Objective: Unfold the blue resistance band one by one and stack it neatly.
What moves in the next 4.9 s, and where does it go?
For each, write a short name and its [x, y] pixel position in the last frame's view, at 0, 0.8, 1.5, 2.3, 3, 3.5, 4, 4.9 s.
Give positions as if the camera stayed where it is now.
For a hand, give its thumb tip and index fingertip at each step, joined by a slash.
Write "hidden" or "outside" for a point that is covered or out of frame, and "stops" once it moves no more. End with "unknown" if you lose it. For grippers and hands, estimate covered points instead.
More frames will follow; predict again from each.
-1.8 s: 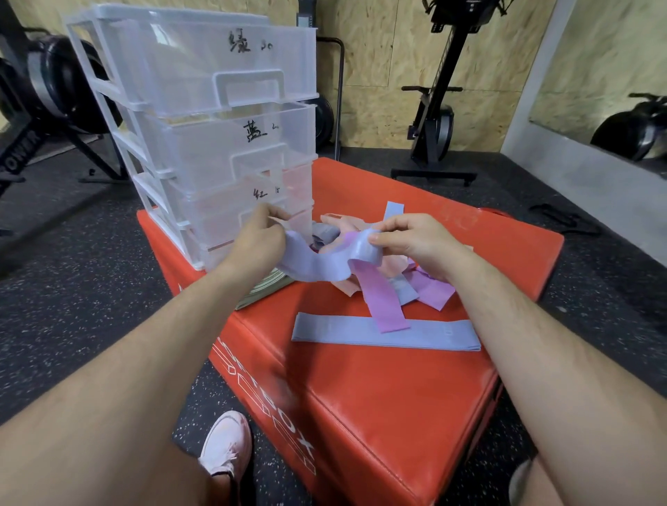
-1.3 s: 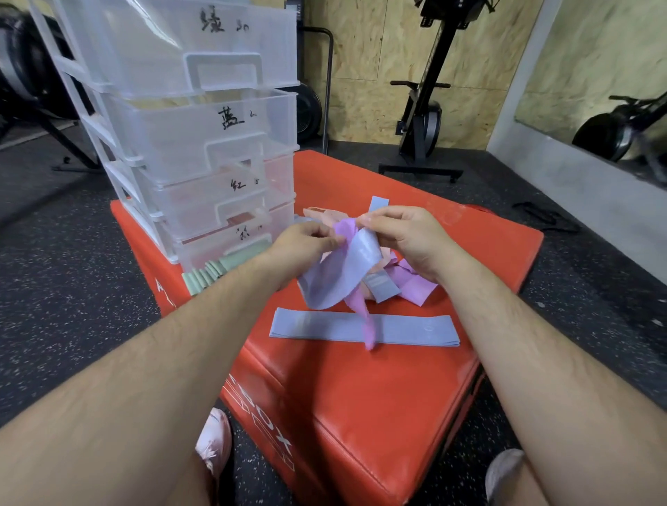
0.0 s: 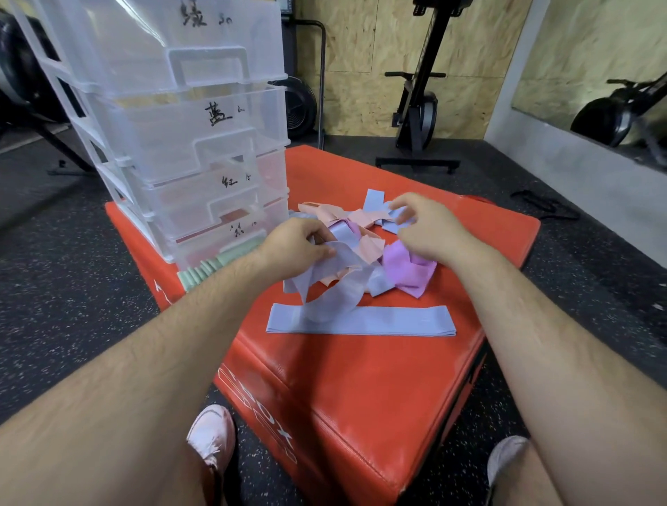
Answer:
blue resistance band: [331, 287] [343, 261] [362, 272] [360, 312] [357, 311] [353, 319] stops
blue resistance band: [379, 280] [379, 280] [379, 280] [379, 280] [379, 280] [379, 280] [369, 255] [281, 243]
left hand: [331, 246]/[331, 243] [299, 213]/[290, 235] [272, 282]/[285, 266] [284, 305]/[279, 296] [281, 306]/[280, 309] [355, 277]/[358, 274] [347, 263]/[350, 269] [265, 230]/[267, 236]
right hand: [405, 233]/[386, 206] [425, 234]/[422, 255] [463, 278]/[456, 274] [460, 323]/[450, 329] [446, 315]/[441, 316] [394, 283]/[381, 279] [387, 247]/[386, 258] [294, 243]/[288, 239]

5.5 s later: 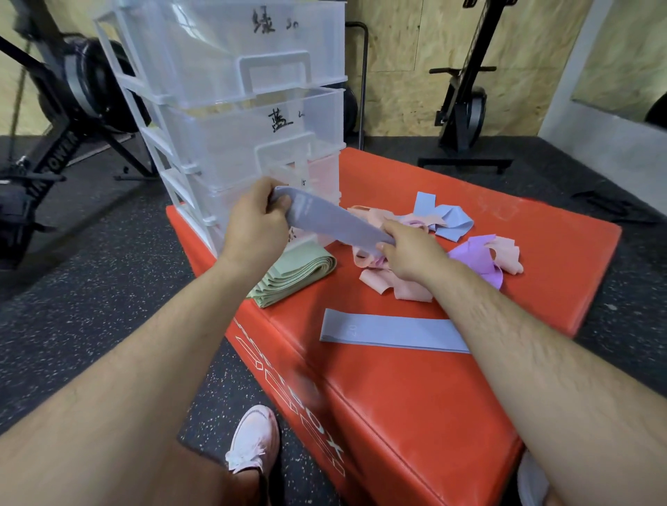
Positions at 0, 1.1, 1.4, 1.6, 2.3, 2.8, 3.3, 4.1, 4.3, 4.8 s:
blue resistance band: [333, 220] [412, 305] [419, 329] [418, 329] [452, 336] [398, 330] [418, 334] stops
blue resistance band: [443, 216] [443, 216] [443, 216] [443, 216] [443, 216] [443, 216] [443, 216] [453, 224] [466, 195] [437, 177]
purple resistance band: [477, 259] [477, 259] [477, 259] [477, 259] [476, 279] [478, 268] [475, 279] stops
left hand: [278, 201]/[286, 203] [327, 287]/[322, 281] [335, 315]/[329, 308] [335, 322]/[331, 314] [445, 321]/[446, 319] [470, 334]/[469, 324] [458, 260]/[463, 249] [453, 214]/[451, 218] [457, 179]/[460, 185] [437, 135]/[445, 141]
right hand: [384, 244]/[385, 244] [499, 297]/[495, 282] [515, 325]/[502, 316] [517, 326]/[508, 317] [498, 309]/[513, 330] [513, 273]/[512, 285] [495, 251]/[477, 253] [488, 219]/[480, 214] [494, 213]/[483, 213] [503, 187]/[495, 181]

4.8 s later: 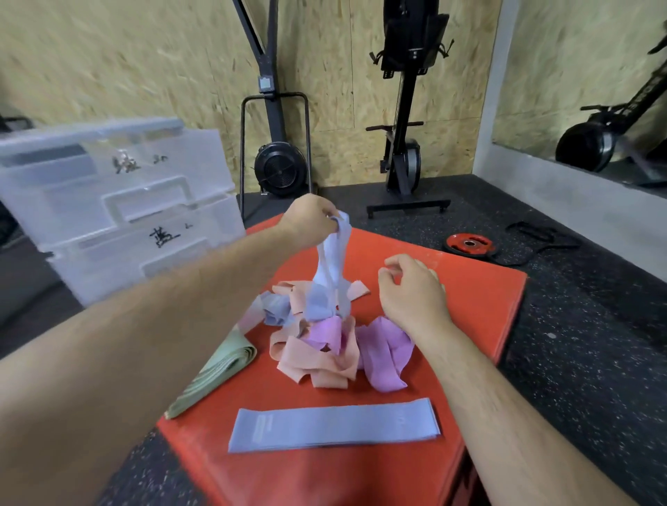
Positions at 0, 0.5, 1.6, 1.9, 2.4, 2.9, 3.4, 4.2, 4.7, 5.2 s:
blue resistance band: [332, 263] [323, 250] [329, 408] [315, 405] [312, 394] [339, 397] [339, 418] [333, 421] [339, 422] [339, 422]
left hand: [328, 225]/[337, 228] [303, 156]/[319, 157] [306, 342]/[304, 325] [273, 334]/[269, 340] [257, 345]/[258, 348] [246, 388]/[229, 396] [256, 421]/[239, 423] [244, 422]/[236, 424] [314, 369]/[319, 362] [362, 338]/[356, 337]
right hand: [387, 271]/[383, 263] [337, 278]/[348, 246] [333, 352]/[309, 338] [300, 364]/[302, 348] [303, 419]/[326, 403] [430, 406]/[423, 395] [425, 397]/[425, 388] [417, 424]/[417, 416] [386, 340]/[374, 337] [367, 331]/[373, 338]

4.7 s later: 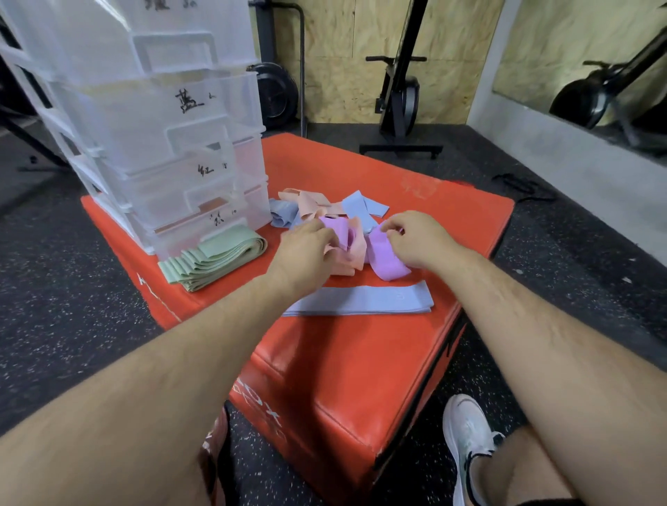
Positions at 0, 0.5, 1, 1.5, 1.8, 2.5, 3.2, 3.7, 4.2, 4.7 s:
blue resistance band: [363, 209] [362, 206] [362, 208] [362, 207] [368, 205] [329, 223] [301, 223] [313, 205] [341, 255] [343, 298]
left hand: [330, 250]/[333, 246] [370, 234]/[363, 236] [359, 242]/[351, 247] [356, 244]/[348, 252] [359, 234]/[353, 235] [325, 205]/[326, 213] [277, 213]/[274, 215] [236, 192]/[237, 187] [259, 255]/[255, 248] [261, 296]/[256, 287]
right hand: [395, 231]/[382, 232] [373, 232]/[377, 240] [380, 240]/[387, 251] [386, 237]/[387, 242] [385, 202]/[372, 201] [348, 243]/[323, 238] [306, 223]/[317, 223] [379, 222]/[386, 224] [416, 263]/[416, 238] [422, 292]/[418, 277]

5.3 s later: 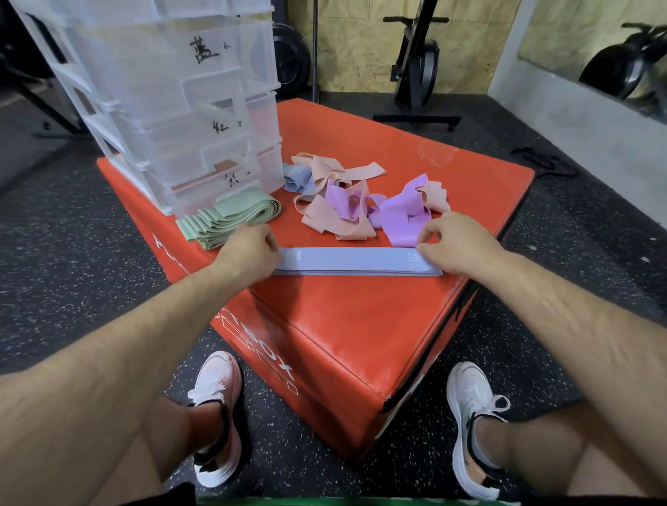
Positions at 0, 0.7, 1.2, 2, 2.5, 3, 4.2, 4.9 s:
blue resistance band: [297, 177] [297, 177] [294, 158] [364, 157] [371, 205] [358, 235] [354, 244] [353, 259]
left hand: [275, 253]/[276, 252] [292, 189]/[291, 183] [280, 182]/[282, 173] [343, 136]/[340, 128] [359, 176]/[361, 168] [346, 174]/[337, 177] [271, 226]/[257, 211] [279, 250]/[267, 251]
right hand: [424, 244]/[420, 250] [297, 190]/[291, 183] [298, 176]/[296, 173] [380, 131]/[366, 100] [394, 184]/[391, 188] [356, 184]/[350, 177] [442, 242]/[442, 249] [432, 254]/[429, 258]

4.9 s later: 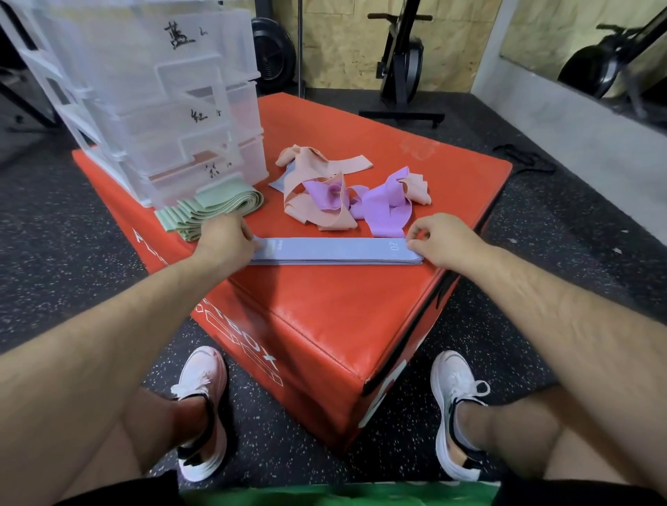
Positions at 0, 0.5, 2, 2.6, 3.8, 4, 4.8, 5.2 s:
blue resistance band: [282, 179] [282, 179] [278, 120] [284, 146] [334, 232] [336, 244] [343, 246] [373, 251]
stack of blue resistance bands: [336, 257] [336, 257] [336, 257] [336, 257] [336, 257] [336, 257] [342, 251] [373, 255]
left hand: [261, 241]/[248, 242] [271, 194]/[267, 188] [269, 81]/[277, 79] [282, 122]/[289, 127] [263, 212]/[252, 220] [264, 226]/[258, 230] [334, 261]/[337, 248] [366, 271]/[372, 255]
right hand: [413, 243]/[409, 248] [332, 182]/[327, 195] [300, 83]/[278, 75] [290, 159]/[281, 148] [408, 231]/[409, 220] [412, 242]/[411, 237] [405, 248]/[413, 246] [431, 229]/[431, 228]

